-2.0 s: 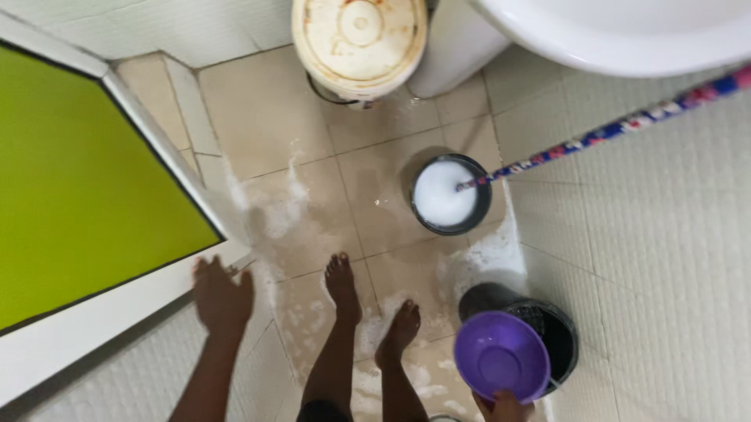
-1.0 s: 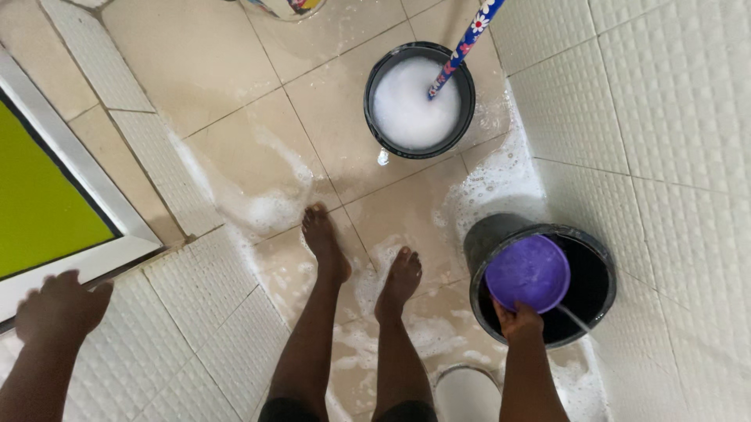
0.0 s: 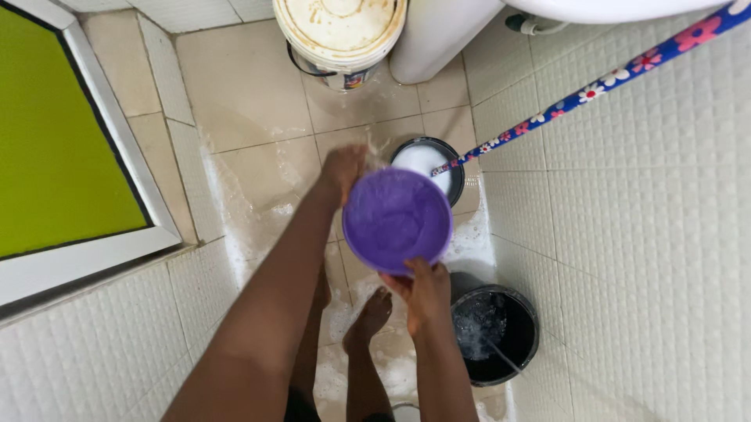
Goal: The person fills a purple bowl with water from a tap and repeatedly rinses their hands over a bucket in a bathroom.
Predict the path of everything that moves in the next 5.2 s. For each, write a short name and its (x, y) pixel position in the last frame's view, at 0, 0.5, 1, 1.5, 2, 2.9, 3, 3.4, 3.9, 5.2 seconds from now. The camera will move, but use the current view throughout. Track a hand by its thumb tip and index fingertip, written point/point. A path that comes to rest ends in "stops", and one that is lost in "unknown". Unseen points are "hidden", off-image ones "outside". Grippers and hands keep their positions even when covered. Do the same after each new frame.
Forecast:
purple plastic bowl: (397, 220) (392, 165) (284, 144) (243, 90) (190, 56) (266, 124) (256, 121) (97, 258) (220, 261) outside
left hand: (358, 152)/(366, 155) (303, 147)/(311, 145) (262, 127)/(271, 123) (197, 168)/(203, 166) (206, 236)/(218, 230) (252, 289)/(263, 280) (246, 294)/(258, 285) (222, 316)/(234, 304) (260, 351)/(269, 338) outside/(328, 401)
right hand: (412, 260)/(412, 251) (402, 201)/(403, 199) (299, 171)/(333, 157) (263, 115)/(292, 98) (208, 66)/(227, 37) (288, 136)/(296, 97) (281, 138)/(283, 94) (157, 265)/(111, 225) (254, 268)/(232, 224) outside/(249, 408)

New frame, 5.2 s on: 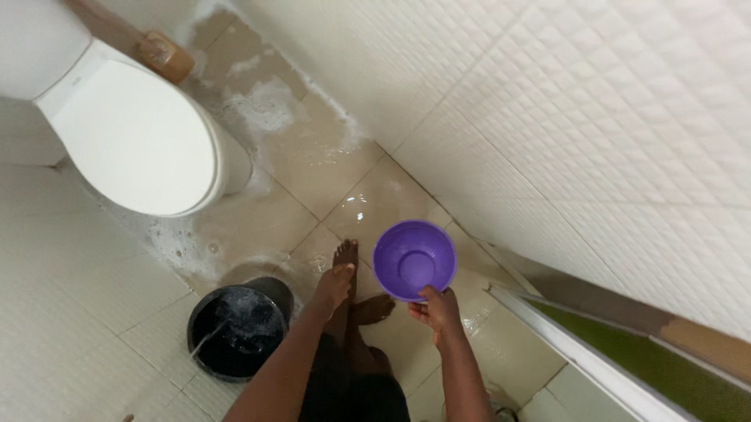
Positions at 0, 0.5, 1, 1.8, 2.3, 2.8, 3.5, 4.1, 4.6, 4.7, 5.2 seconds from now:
purple plastic bowl: (414, 260) (335, 233) (329, 234) (272, 312) (208, 352) (228, 338) (261, 311) (342, 232) (322, 272) (327, 272) (328, 176)
left hand: (352, 264)/(352, 267) (305, 245)/(304, 250) (307, 259)/(313, 268) (268, 341)/(279, 347) (232, 351)/(227, 355) (227, 364)/(219, 363) (241, 343)/(235, 338) (328, 269)/(316, 266) (312, 306)/(303, 307) (318, 307)/(309, 307) (314, 277)/(314, 272)
right hand: (422, 290)/(423, 285) (357, 248)/(365, 233) (353, 231)/(365, 218) (292, 293)/(300, 286) (345, 315)/(349, 310) (346, 307)/(350, 303) (342, 253)/(340, 260) (446, 159)/(434, 149) (395, 214)/(385, 213) (368, 246)/(365, 249) (346, 195)/(342, 202)

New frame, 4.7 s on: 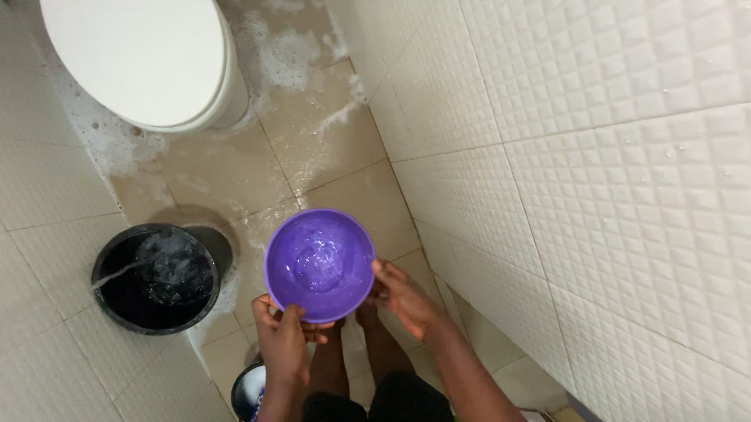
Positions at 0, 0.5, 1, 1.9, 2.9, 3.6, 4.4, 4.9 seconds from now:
purple plastic bowl: (319, 266) (359, 165) (375, 161) (353, 81) (257, 280) (133, 300) (160, 279) (137, 276)
left hand: (295, 300)/(283, 295) (309, 269)/(306, 261) (313, 287)/(312, 279) (298, 302)/(296, 297) (232, 315)/(237, 318) (139, 319)/(141, 331) (147, 308)/(141, 309) (124, 310)/(119, 311)
right hand: (379, 258)/(365, 256) (372, 194)/(358, 197) (387, 197)/(380, 193) (371, 57)/(372, 115) (261, 300)/(296, 260) (235, 323)/(266, 300) (241, 298)/(262, 288) (209, 271)/(227, 264)

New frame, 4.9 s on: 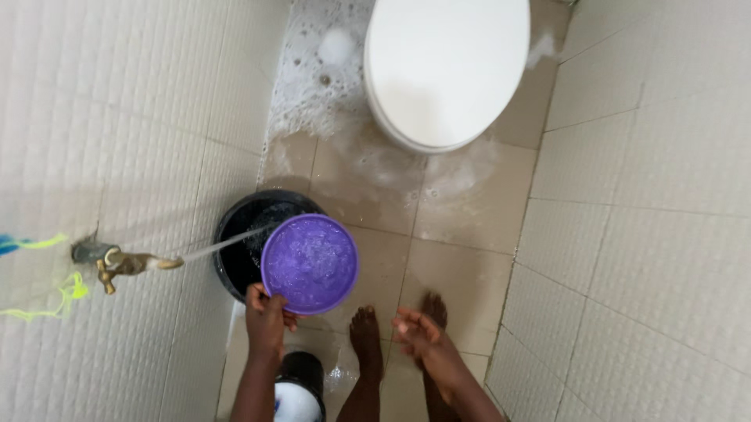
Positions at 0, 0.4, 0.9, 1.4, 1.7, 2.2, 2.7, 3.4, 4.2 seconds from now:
purple plastic bowl: (310, 264) (404, 189) (456, 144) (539, 179) (561, 140) (678, 99) outside outside (637, 264)
left hand: (283, 291)/(277, 288) (376, 231)/(367, 227) (435, 195)/(421, 191) (511, 228)/(492, 237) (506, 257)/(482, 258) (524, 262)/(499, 262) (513, 277)/(496, 278) (512, 291)/(494, 298) (496, 311)/(483, 312)
right hand: (403, 319)/(401, 310) (456, 140)/(440, 136) (538, 109)/(491, 120) (578, 208)/(568, 186) (585, 170)/(596, 156) (699, 140)/(654, 136) outside outside (662, 253)/(618, 278)

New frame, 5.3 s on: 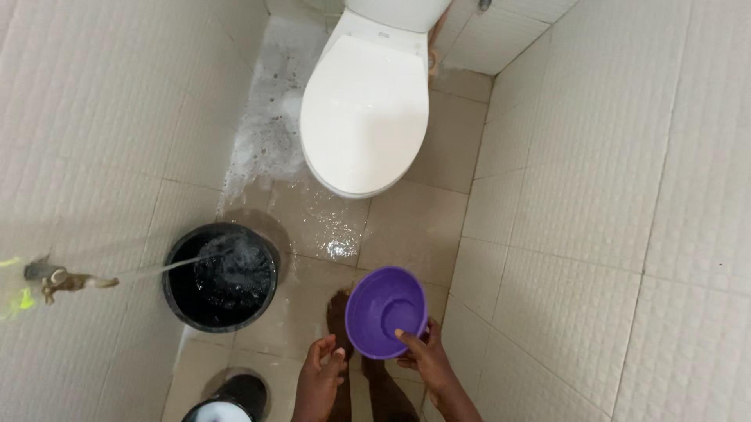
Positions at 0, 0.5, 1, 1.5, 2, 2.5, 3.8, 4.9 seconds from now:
purple plastic bowl: (386, 312) (350, 328) (220, 300) (219, 278) (212, 291) (283, 314) (112, 390) outside
large black water bucket: (221, 277) (221, 277) (221, 277) (221, 277) (221, 277) (225, 269) (242, 278) (242, 278)
left hand: (339, 343)/(334, 341) (333, 377)/(320, 363) (276, 401)/(267, 401) (261, 402)/(260, 408) (239, 400)/(248, 393) (214, 320)/(222, 315) (76, 366)/(85, 346) outside
right hand: (399, 321)/(428, 318) (364, 331)/(391, 320) (213, 312)/(259, 271) (231, 300)/(220, 264) (237, 294)/(238, 282) (304, 325)/(305, 314) (133, 404)/(160, 364) outside

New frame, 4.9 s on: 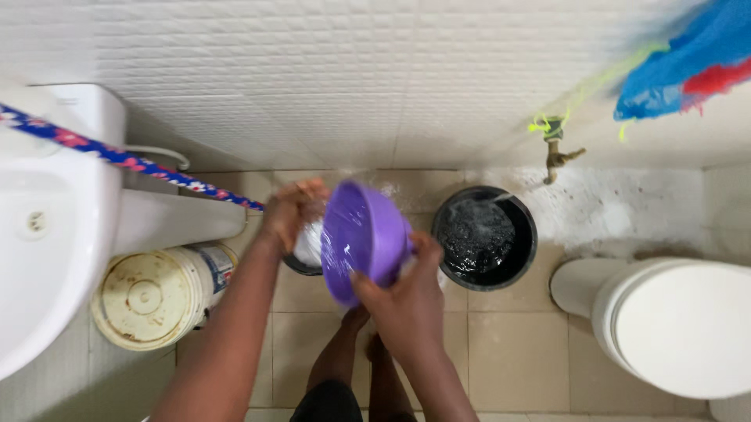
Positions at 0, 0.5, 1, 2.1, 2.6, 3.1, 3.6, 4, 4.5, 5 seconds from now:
purple plastic bowl: (364, 243) (405, 227) (448, 306) (489, 236) (481, 241) (451, 238) (425, 168) (452, 239) (427, 268) (466, 195)
left hand: (306, 189)/(319, 185) (220, 177)/(226, 160) (274, 223)/(293, 217) (385, 244)/(390, 244) (377, 253)/(384, 253) (367, 202)/(371, 201) (288, 124)/(301, 111) (284, 181)/(304, 172) (381, 214)/(390, 218) (418, 119)/(432, 112)
right hand: (359, 278)/(417, 243) (422, 266)/(450, 244) (447, 327)/(501, 325) (469, 243)/(511, 242) (487, 267)/(495, 255) (473, 267)/(485, 254) (437, 211)/(457, 198) (453, 279)/(483, 251) (428, 300)/(452, 285) (458, 228)/(469, 219)

